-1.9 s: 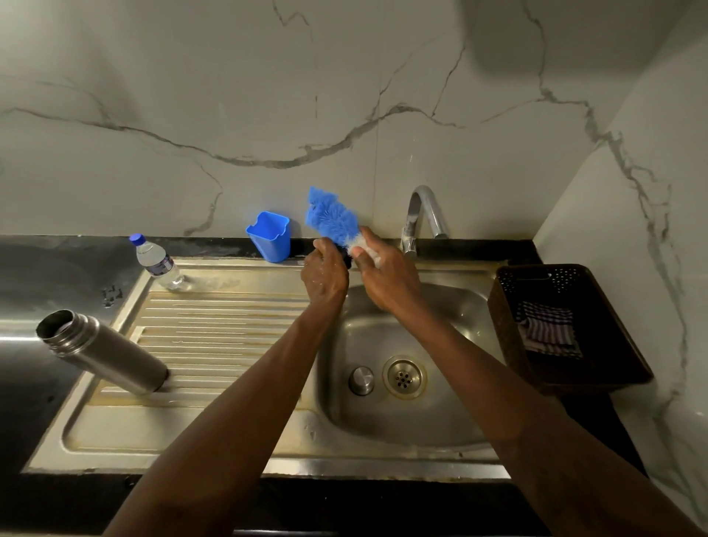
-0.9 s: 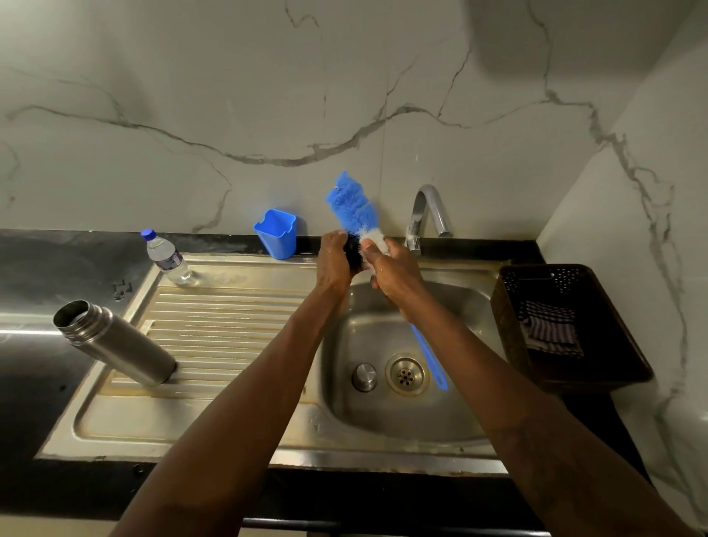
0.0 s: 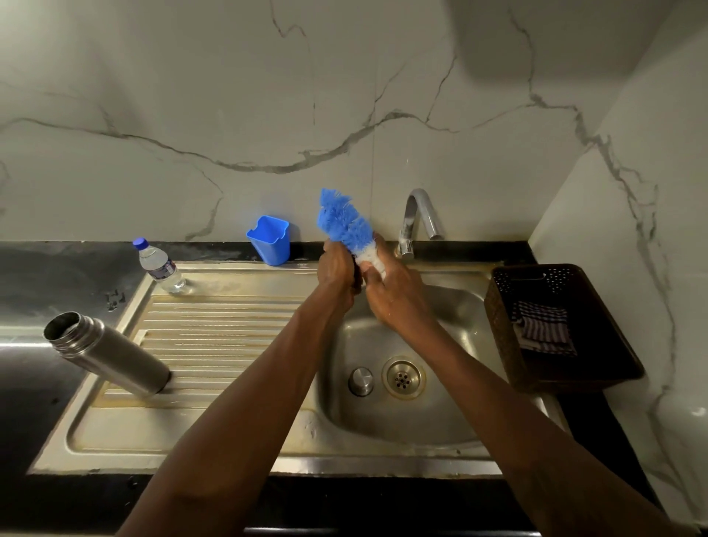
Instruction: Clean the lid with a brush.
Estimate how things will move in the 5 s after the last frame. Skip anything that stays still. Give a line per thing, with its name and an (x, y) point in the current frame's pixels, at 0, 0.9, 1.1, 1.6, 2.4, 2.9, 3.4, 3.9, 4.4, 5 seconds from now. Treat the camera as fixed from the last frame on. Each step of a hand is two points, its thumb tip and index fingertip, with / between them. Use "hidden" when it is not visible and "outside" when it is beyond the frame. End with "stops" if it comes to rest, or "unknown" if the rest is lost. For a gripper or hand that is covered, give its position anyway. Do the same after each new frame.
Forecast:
blue and white bottle brush: (366, 252) (376, 247) (379, 237) (381, 244) (371, 237) (380, 231) (376, 229) (372, 224) (363, 226) (370, 240)
black flask lid: (357, 272) (351, 260) (367, 261) (367, 263) (366, 265) (360, 248) (361, 246) (360, 251) (359, 256) (356, 261)
left hand: (343, 239)/(358, 253) (348, 236)/(363, 253) (346, 229)/(361, 255) (352, 236)/(364, 253) (352, 226)/(374, 238) (355, 227)/(374, 248) (355, 224)/(371, 231) (349, 225)/(364, 239) (344, 215)/(368, 233) (362, 223)/(387, 251)
right hand: (369, 261)/(376, 227) (369, 251)/(374, 250) (371, 238)/(374, 243) (380, 254)/(392, 216) (375, 248)/(384, 205) (376, 238)/(380, 239) (371, 233)/(375, 224) (375, 237)/(382, 202) (365, 233)/(372, 196) (364, 245)/(368, 232)

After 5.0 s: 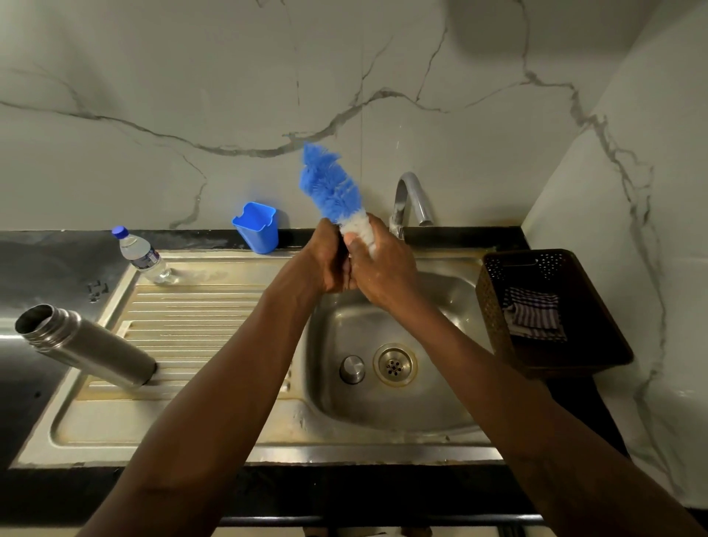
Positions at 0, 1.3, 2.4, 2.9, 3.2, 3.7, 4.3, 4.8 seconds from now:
blue and white bottle brush: (356, 226) (360, 214) (356, 232) (376, 213) (371, 224) (378, 219) (393, 214) (359, 219)
black flask lid: (342, 248) (339, 233) (340, 241) (337, 213) (339, 227) (351, 222) (361, 232) (344, 235)
left hand: (348, 208)/(374, 237) (345, 227)/(354, 241) (325, 212)/(346, 224) (315, 211)/(349, 223) (317, 217)/(344, 235) (323, 214)/(351, 229) (346, 219)/(353, 221) (340, 189)/(364, 200)
right hand: (350, 231)/(354, 218) (358, 223)/(356, 208) (355, 240)/(362, 209) (374, 221)/(383, 189) (372, 228)/(378, 191) (375, 225)/(384, 197) (388, 218)/(401, 196) (358, 228)/(366, 199)

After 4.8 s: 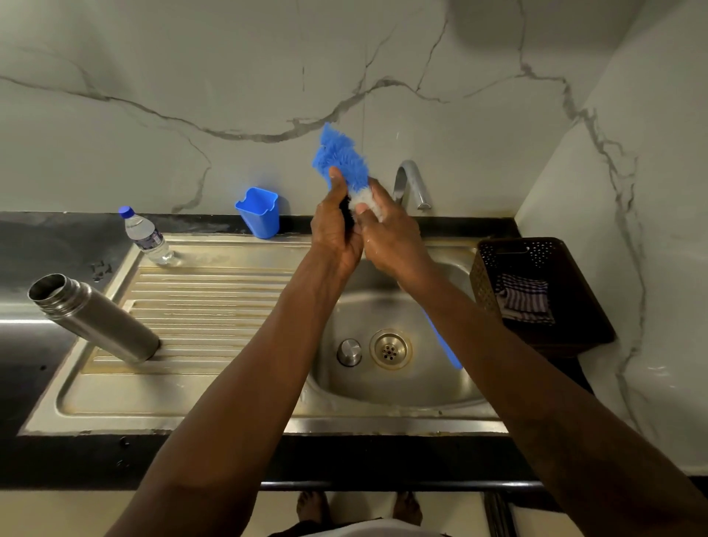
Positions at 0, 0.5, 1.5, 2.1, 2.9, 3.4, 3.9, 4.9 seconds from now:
blue and white bottle brush: (362, 198) (352, 201) (371, 184) (361, 195) (364, 187) (359, 190) (352, 198) (364, 180)
black flask lid: (347, 215) (328, 205) (343, 192) (342, 202) (343, 196) (330, 189) (334, 209) (342, 194)
left hand: (345, 169)/(367, 182) (312, 167)/(351, 167) (311, 164)/(356, 177) (324, 161)/(359, 182) (321, 147)/(355, 167) (309, 174)/(348, 173) (313, 181)/(351, 186) (312, 152)/(359, 165)
right hand: (361, 206)/(369, 180) (354, 205)/(361, 177) (369, 192)/(375, 163) (361, 199)/(367, 171) (361, 192)/(368, 162) (359, 199)/(365, 170) (353, 206)/(355, 174) (354, 187)/(358, 162)

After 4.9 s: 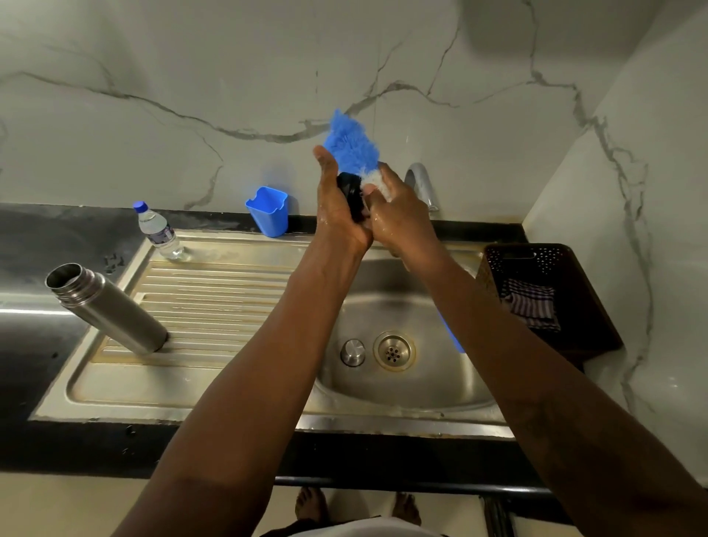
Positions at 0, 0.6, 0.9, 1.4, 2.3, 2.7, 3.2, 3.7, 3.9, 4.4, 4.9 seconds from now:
blue and white bottle brush: (373, 180) (350, 200) (354, 198) (364, 188) (347, 198) (348, 204) (307, 230) (300, 213) (292, 194) (271, 183) (270, 183)
black flask lid: (351, 194) (344, 203) (340, 208) (346, 201) (333, 206) (324, 212) (292, 232) (264, 249) (265, 241) (261, 229) (261, 224)
left hand: (323, 151)/(368, 166) (326, 185)/(343, 189) (333, 183)/(342, 191) (339, 187)/(353, 196) (315, 190)/(331, 198) (301, 203)/(326, 204) (289, 221)/(298, 222) (247, 225)/(268, 243) (249, 213)/(268, 230) (252, 209)/(265, 219) (252, 207)/(267, 215)
right hand: (363, 187)/(368, 163) (357, 199)/(358, 172) (354, 205)/(355, 177) (370, 190)/(370, 166) (349, 201)/(352, 175) (347, 209)/(352, 186) (311, 221)/(312, 204) (299, 215)/(324, 211) (294, 200)/(310, 190) (281, 175)/(281, 165) (271, 183)/(267, 179)

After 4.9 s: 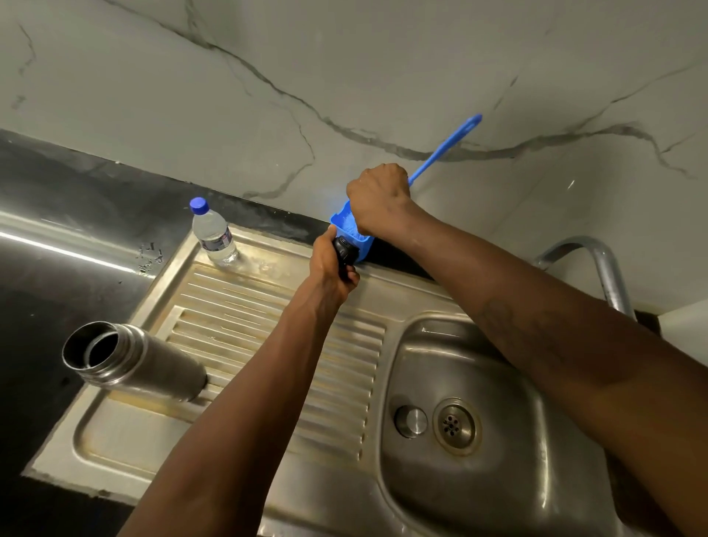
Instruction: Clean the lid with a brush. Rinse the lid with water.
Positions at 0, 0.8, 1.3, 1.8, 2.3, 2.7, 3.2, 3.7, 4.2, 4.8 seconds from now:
black flask lid: (345, 254) (357, 265) (472, 321) (555, 358) (544, 344) (532, 350) (536, 353) (540, 356) (544, 360) (549, 345)
chrome tap handle: (518, 285) (518, 285) (518, 285) (523, 294) (528, 293) (534, 297) stops
left hand: (339, 231)/(355, 243) (348, 242)/(365, 252) unknown
right hand: (378, 211)/(372, 201) (371, 253)/(356, 247) (456, 342)/(460, 306) (555, 354)/(551, 337) (547, 341)/(539, 329) (552, 334)/(534, 326) (548, 332)/(532, 332) (539, 331)/(516, 332) (556, 334)/(537, 344) (566, 325)/(541, 331)

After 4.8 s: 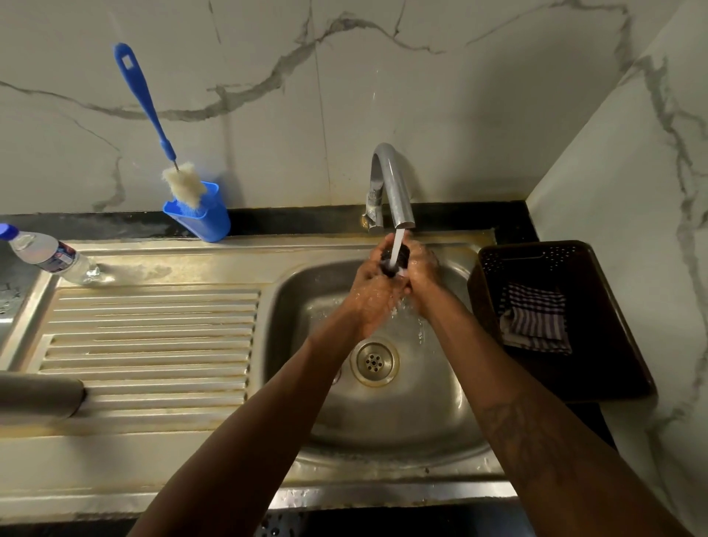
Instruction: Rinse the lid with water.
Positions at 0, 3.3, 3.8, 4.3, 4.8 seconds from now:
black flask lid: (394, 259) hidden hidden (373, 285) (386, 257)

